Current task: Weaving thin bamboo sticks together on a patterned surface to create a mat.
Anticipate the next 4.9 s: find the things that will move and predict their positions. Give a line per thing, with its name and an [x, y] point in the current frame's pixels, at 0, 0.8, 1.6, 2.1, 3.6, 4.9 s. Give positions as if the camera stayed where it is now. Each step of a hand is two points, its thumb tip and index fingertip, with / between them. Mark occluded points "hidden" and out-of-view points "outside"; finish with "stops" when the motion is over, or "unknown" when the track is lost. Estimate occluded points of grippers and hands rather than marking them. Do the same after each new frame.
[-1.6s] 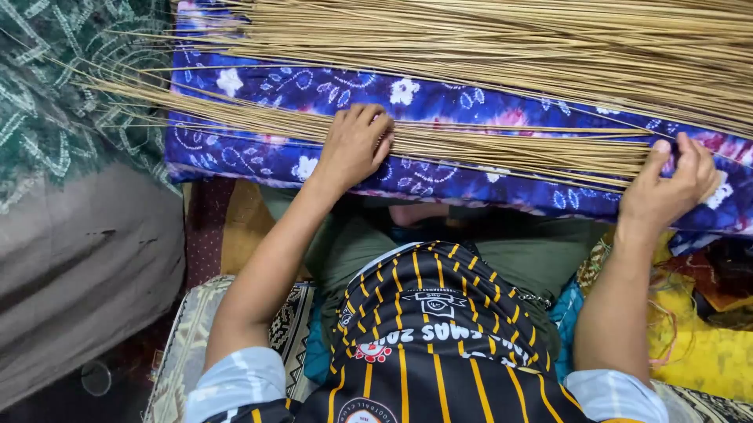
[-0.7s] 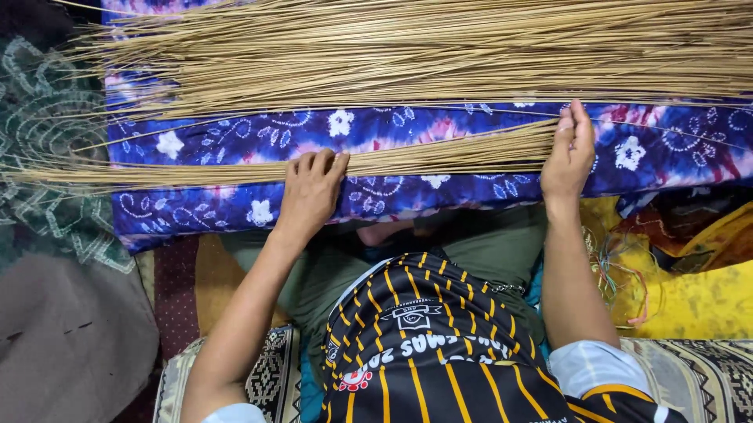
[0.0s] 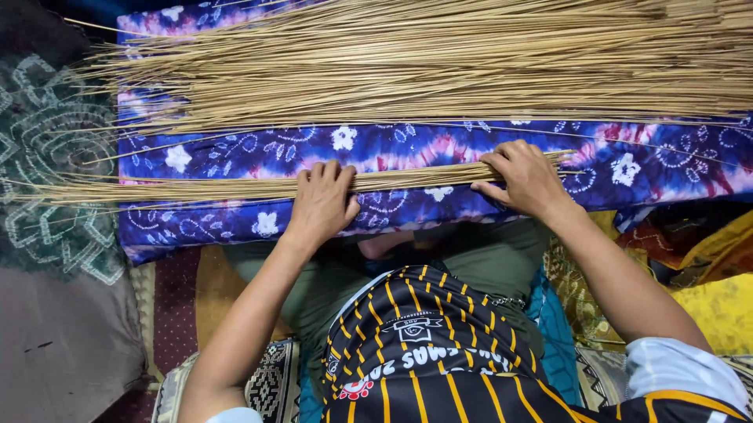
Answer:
single thin bamboo stick: hidden hidden hidden hidden [438, 9] [368, 164]
left hand: [353, 201]/[350, 172] [363, 199]/[354, 171] [368, 200]/[353, 163] [359, 175]/[333, 129] [307, 26]/[305, 3] [229, 200]/[227, 195]
right hand: [478, 184]/[484, 159] [492, 179]/[511, 157] [498, 176]/[518, 136] [504, 149]/[522, 109] [592, 0]/[589, 5] [524, 135]/[513, 128]

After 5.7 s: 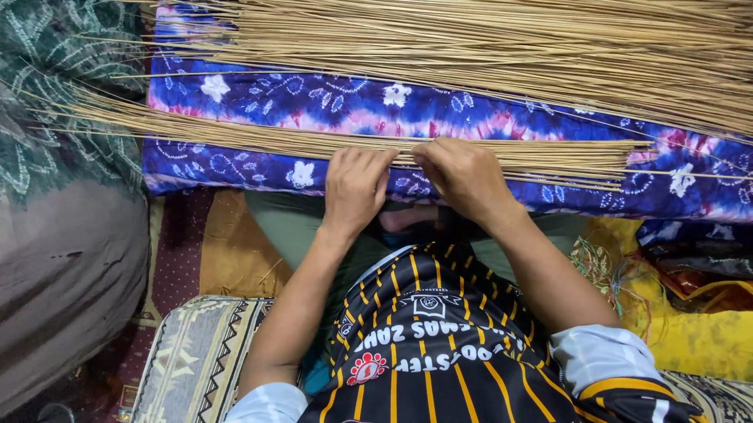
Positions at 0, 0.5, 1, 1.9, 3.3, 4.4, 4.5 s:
left hand: [385, 165]/[398, 151] [393, 154]/[400, 145] [373, 158]/[382, 141] [384, 157]/[393, 138] [374, 157]/[384, 142] [391, 162]/[400, 145] [388, 162]/[399, 144]
right hand: [421, 157]/[417, 158] [416, 150]/[408, 150] [418, 147]/[409, 145] [418, 143]/[410, 144] [425, 144]/[417, 140] [418, 154]/[411, 153] [418, 155]/[410, 153]

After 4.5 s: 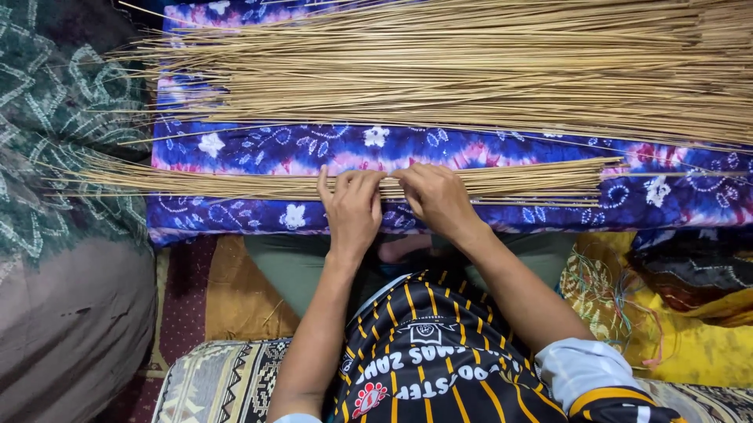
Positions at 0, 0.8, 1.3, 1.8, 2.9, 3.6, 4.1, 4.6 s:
single thin bamboo stick: [424, 174] [423, 172] [424, 172] [420, 181] [404, 171] [398, 166] [402, 163] [419, 168]
left hand: [377, 190]/[386, 173] [372, 185]/[381, 169] [379, 184]/[387, 168] [382, 186]/[383, 184] [320, 176]/[326, 169] [306, 178]/[317, 166] [334, 178]/[351, 163] [359, 180]/[379, 166]
right hand: [404, 181]/[396, 180] [415, 179]/[407, 174] [415, 178]/[408, 174] [418, 186]/[424, 184] [486, 169]/[479, 164] [529, 170]/[520, 163] [527, 170]/[517, 162] [493, 173]/[477, 164]

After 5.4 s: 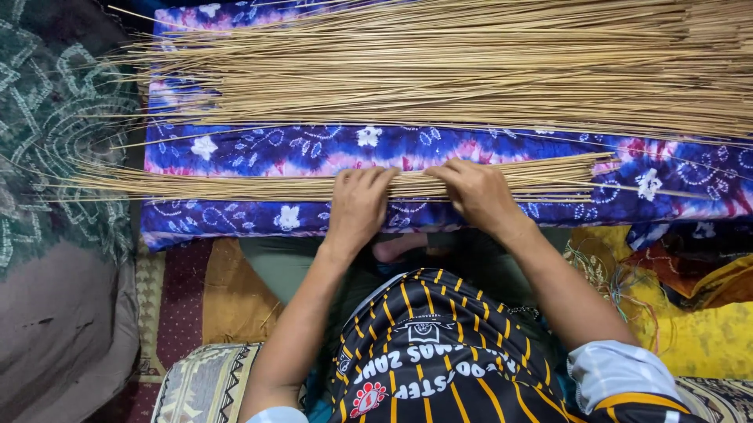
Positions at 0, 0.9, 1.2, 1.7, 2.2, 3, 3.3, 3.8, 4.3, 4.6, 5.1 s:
single thin bamboo stick: [418, 172] [427, 164] [435, 156] [431, 154] [423, 165] [423, 172] [424, 174] [425, 173] [420, 163] [419, 161] [415, 154]
left hand: [384, 187]/[400, 170] [382, 179]/[394, 163] [359, 179]/[373, 162] [355, 180]/[368, 165] [375, 186]/[388, 171] [384, 187]/[386, 176] [364, 187]/[369, 180] [367, 179]/[370, 174] [351, 173]/[349, 167] [350, 171]/[352, 166] [346, 166]/[354, 156]
right hand: [449, 179]/[431, 172] [451, 171]/[435, 163] [461, 162]/[444, 154] [451, 161]/[435, 153] [416, 178]/[402, 171] [406, 181]/[403, 180] [412, 178]/[416, 179] [414, 175]/[432, 177] [418, 169]/[415, 164] [414, 162]/[409, 161] [424, 156]/[417, 155]

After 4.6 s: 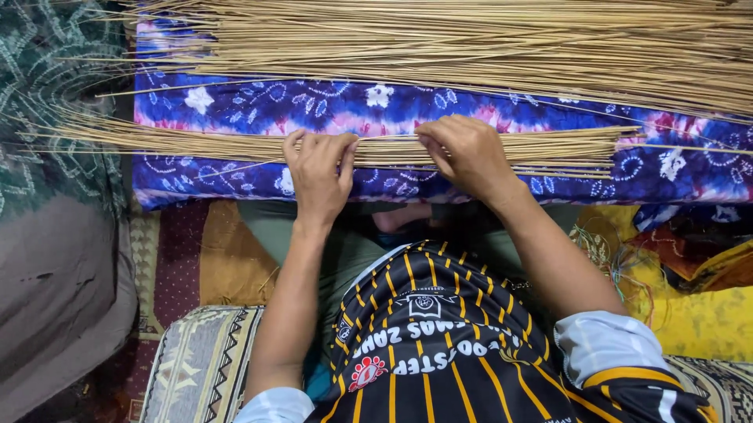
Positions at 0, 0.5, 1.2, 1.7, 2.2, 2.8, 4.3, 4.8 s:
single thin bamboo stick: [429, 135] [426, 128] [424, 138] [426, 136] [422, 140] [420, 142] [439, 101] [434, 103]
left hand: [355, 143]/[358, 138] [351, 138]/[360, 127] [378, 145]/[398, 129] [365, 147]/[376, 133] [348, 147]/[356, 143] [337, 147]/[344, 148] [275, 140]/[287, 122] [257, 139]/[269, 119]
right hand: [424, 136]/[420, 135] [436, 130]/[428, 128] [435, 139]/[425, 133] [442, 140]/[439, 134] [466, 139]/[486, 144] [514, 129]/[535, 154] [619, 134]/[606, 117] [656, 131]/[642, 118]

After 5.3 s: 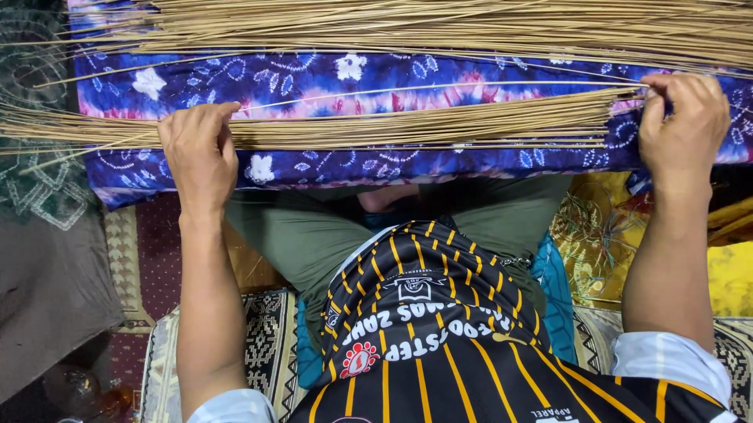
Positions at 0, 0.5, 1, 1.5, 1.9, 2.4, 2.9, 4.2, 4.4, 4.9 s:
single thin bamboo stick: [406, 88] [415, 64] [407, 91] [405, 65] [406, 52] [403, 19] [297, 23] [302, 30] [305, 31] [373, 189]
left hand: [225, 125]/[235, 106] [207, 124]/[214, 101] [182, 137]/[183, 114] [180, 133]/[187, 115] [179, 136]/[183, 115] [182, 133]/[186, 115] [189, 134]/[192, 113] [187, 136]/[191, 114] [184, 135]/[188, 115] [157, 142]/[170, 129]
right hand: [663, 90]/[648, 88] [691, 97]/[680, 93] [687, 105]/[683, 99] [690, 109]/[683, 98] [683, 112]/[677, 103] [682, 106]/[678, 100] [669, 103]/[668, 96] [673, 104]/[672, 100] [675, 109]/[670, 100] [690, 105]/[680, 95]

